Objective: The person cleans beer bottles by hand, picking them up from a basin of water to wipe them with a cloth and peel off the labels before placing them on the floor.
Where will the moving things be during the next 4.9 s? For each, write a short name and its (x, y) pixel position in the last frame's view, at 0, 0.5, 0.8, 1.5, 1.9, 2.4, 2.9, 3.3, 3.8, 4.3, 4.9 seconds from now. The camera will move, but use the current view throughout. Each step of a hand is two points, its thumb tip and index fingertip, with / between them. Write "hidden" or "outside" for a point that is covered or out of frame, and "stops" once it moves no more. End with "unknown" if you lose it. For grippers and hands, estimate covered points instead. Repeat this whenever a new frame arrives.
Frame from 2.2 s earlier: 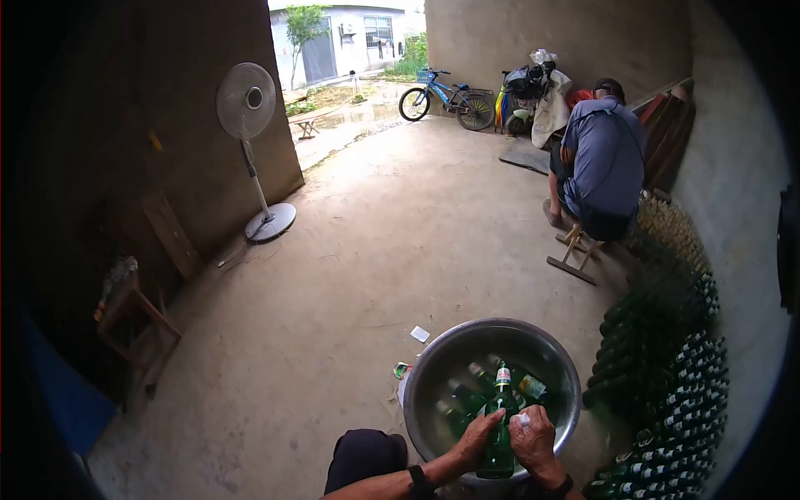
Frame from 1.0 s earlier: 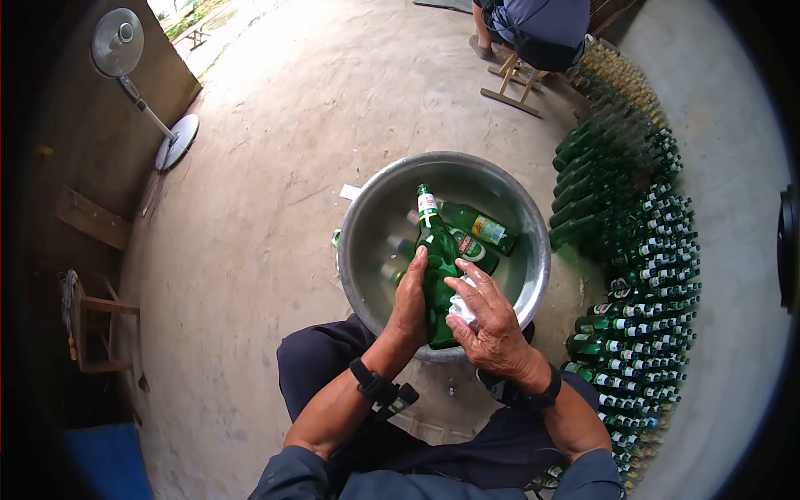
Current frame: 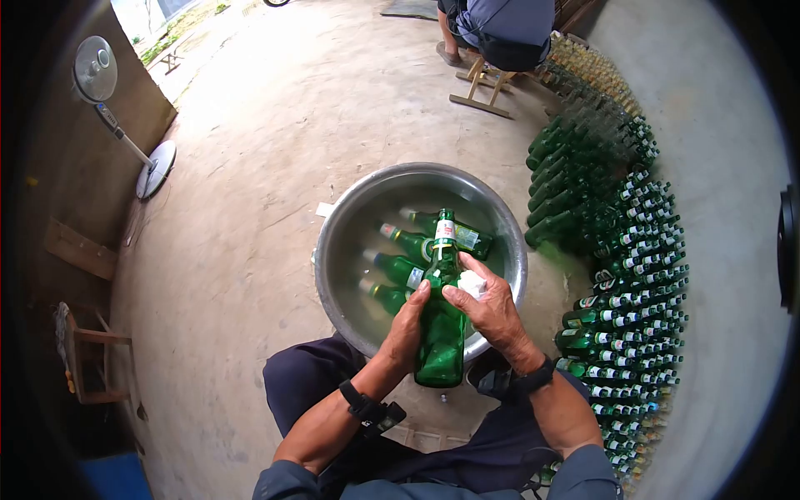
green glass beer bottle: (442, 306) (452, 319) (452, 315) (430, 293) (441, 300) (440, 302) (433, 292) (444, 300) (447, 302) (437, 298) (427, 300)
white cloth: (471, 285) (487, 280) (487, 277) (448, 313) (463, 291) (460, 305) (456, 322) (471, 301) (479, 286) (468, 309) (455, 313)
piece of paper neck label: (445, 230) (467, 240) (468, 240) (424, 224) (433, 231) (429, 230) (416, 217) (436, 228) (442, 224) (433, 223) (411, 236)
left hand: (422, 279)/(448, 286) (428, 286)/(462, 297) (434, 288)/(459, 298) (414, 275)/(436, 277) (424, 278)/(446, 286) (429, 283)/(444, 287) (417, 275)/(428, 278) (435, 282)/(446, 287) (429, 282)/(451, 292) (411, 276)/(441, 273) (407, 271)/(437, 271)
right hand: (447, 286)/(456, 250) (466, 261)/(458, 262) (462, 258)/(458, 260) (428, 313)/(450, 269) (444, 284)/(460, 254) (458, 291)/(462, 262) (442, 320)/(458, 279) (457, 294)/(469, 262) (468, 280)/(467, 253) (480, 285)/(461, 259) (455, 302)/(450, 277)

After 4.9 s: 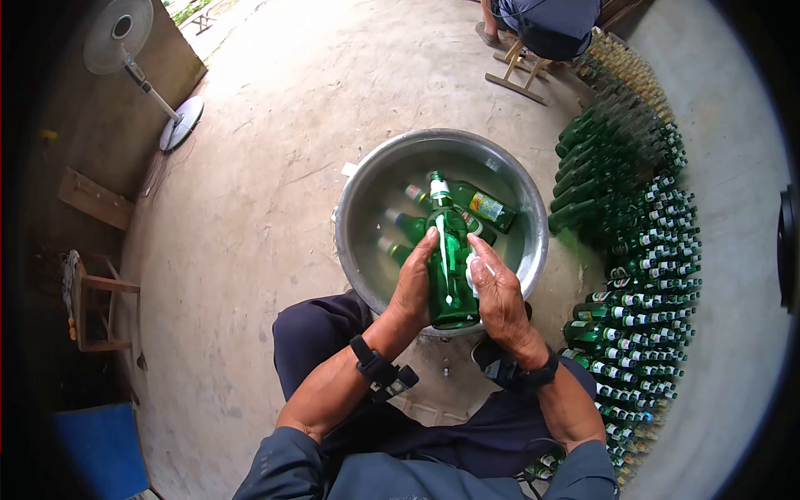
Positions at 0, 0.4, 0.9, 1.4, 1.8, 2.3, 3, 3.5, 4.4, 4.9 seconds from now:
green glass beer bottle: (448, 256) (423, 243) (414, 238) (437, 247) (443, 250) (474, 281) (472, 282) (470, 291) (472, 288) (479, 282)
white cloth: (474, 272) (459, 288) (475, 263) (476, 280) (473, 245) (507, 237) (501, 234) (491, 227) hidden hidden
piece of paper neck label: (439, 190) (395, 184) (388, 176) (428, 175) (434, 186) (489, 208) (480, 208) (471, 223) (478, 218) (486, 205)
left hand: (430, 225)/(460, 229) (402, 215)/(427, 214) (383, 210)/(423, 215) (427, 234)/(442, 234) (445, 242)/(444, 236) (471, 264)/(478, 257) (465, 261)/(487, 276) (475, 279)/(477, 280) (484, 292)/(467, 276) (470, 278)/(484, 270)
right hand: (475, 260)/(472, 237) (445, 294)/(459, 253) (462, 268)/(476, 256) (480, 278)/(482, 277) (466, 236)/(466, 214) (496, 223)/(484, 224) (491, 214)/(477, 220) (474, 223)/(484, 223) (474, 223)/(478, 240) (500, 204)/(469, 214)

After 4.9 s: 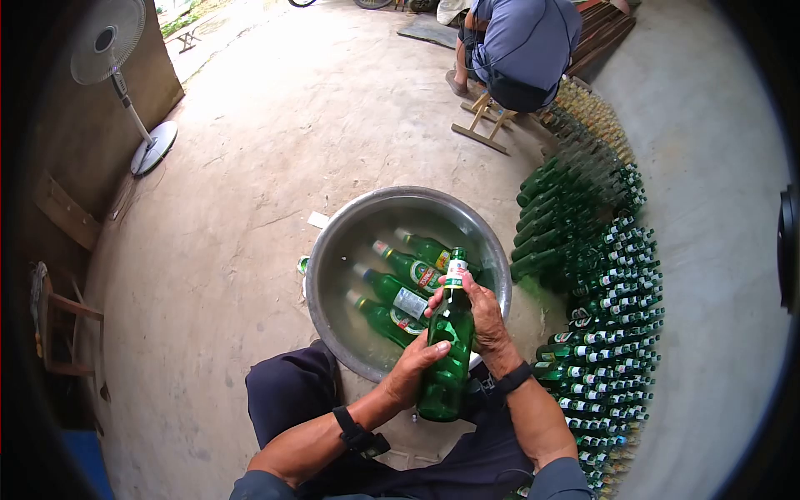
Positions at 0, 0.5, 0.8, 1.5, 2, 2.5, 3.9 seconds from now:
piece of paper neck label: (456, 270) (465, 274) (463, 273) (468, 279) stops
left hand: (443, 340)/(453, 329) (454, 347)/(449, 329) (457, 348)/(445, 330) stops
right hand: (470, 269)/(440, 278) (463, 291)/(455, 268) (459, 282)/(451, 274) (461, 283)/(453, 283) (470, 270)/(457, 285) (463, 284)/(460, 293) (473, 290)/(474, 278)

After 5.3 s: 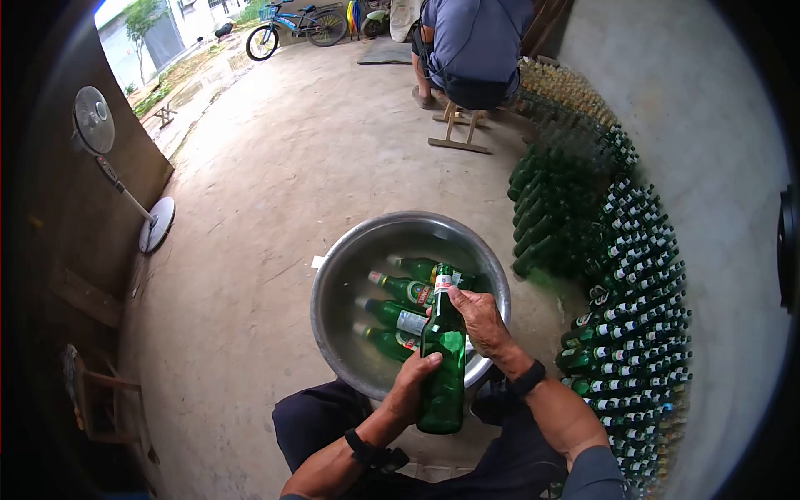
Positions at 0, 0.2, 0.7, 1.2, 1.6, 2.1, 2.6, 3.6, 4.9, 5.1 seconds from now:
piece of paper neck label: (444, 284) (444, 284) (450, 287) (455, 291) (453, 290) (458, 291) (454, 290) (446, 287) (446, 291) (448, 294)
left hand: (434, 351)/(452, 352) (435, 351)/(451, 349) (448, 353)/(452, 344) (456, 359)/(450, 349) (456, 356)/(451, 348) (460, 360)/(451, 349) (455, 356)/(449, 349) (441, 352)/(451, 346) (449, 355)/(446, 348) (450, 357)/(447, 351)
right hand: (449, 287)/(434, 293) (445, 297)/(434, 302) (454, 285)/(440, 298) (450, 293)/(444, 305) (450, 288)/(456, 311) (450, 297)/(444, 298) (449, 299)/(443, 301) (452, 292)/(436, 294) (454, 298)/(455, 291) (456, 297)/(459, 293)

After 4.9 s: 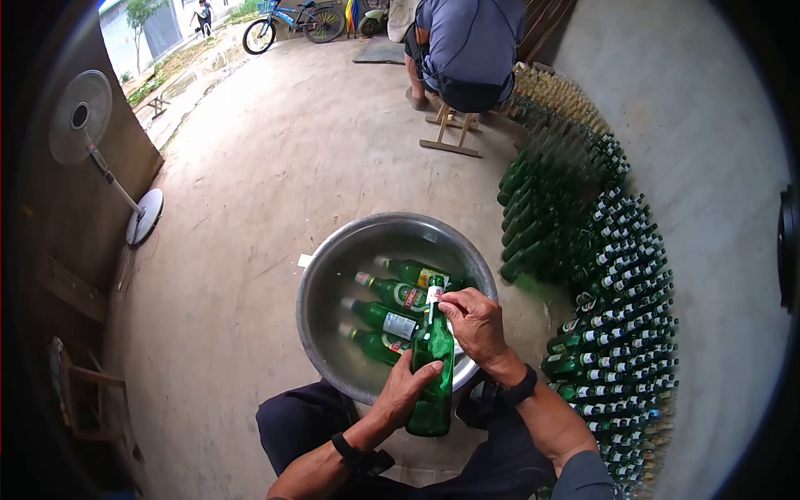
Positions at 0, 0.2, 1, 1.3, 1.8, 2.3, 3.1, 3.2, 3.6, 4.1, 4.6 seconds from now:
left hand: (437, 359)/(434, 352) (439, 362)/(434, 355) (438, 362)/(432, 352) (439, 366)/(430, 360) (439, 369)/(431, 364) (435, 365)/(432, 366) (434, 364)/(430, 366) (434, 365)/(432, 367) (428, 363)/(431, 364) (423, 361)/(430, 361) (420, 360)/(429, 358)

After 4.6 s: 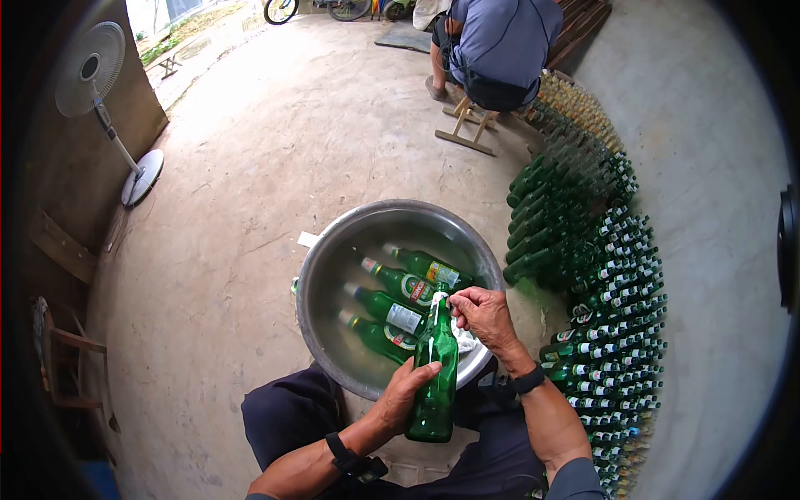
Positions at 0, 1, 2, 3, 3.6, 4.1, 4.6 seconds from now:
green glass beer bottle: (435, 366) (418, 361) (335, 335) (320, 332) (315, 333) (349, 351) (420, 367)
piece of paper neck label: (448, 300) (433, 294) (294, 234) (294, 234) (299, 241) hidden hidden
left hand: (435, 359)/(441, 358) (422, 364)/(417, 353) (330, 344)/(347, 325) (317, 342)/(335, 326) (307, 338)/(330, 320) (337, 348)/(365, 338) (423, 368)/(425, 361)
right hand: (453, 296)/(450, 299) (433, 291)/(430, 300) (294, 226)/(295, 219) (289, 230)/(290, 226) (293, 232)/(302, 226) (362, 243)/(358, 259) (426, 299)/(417, 289)

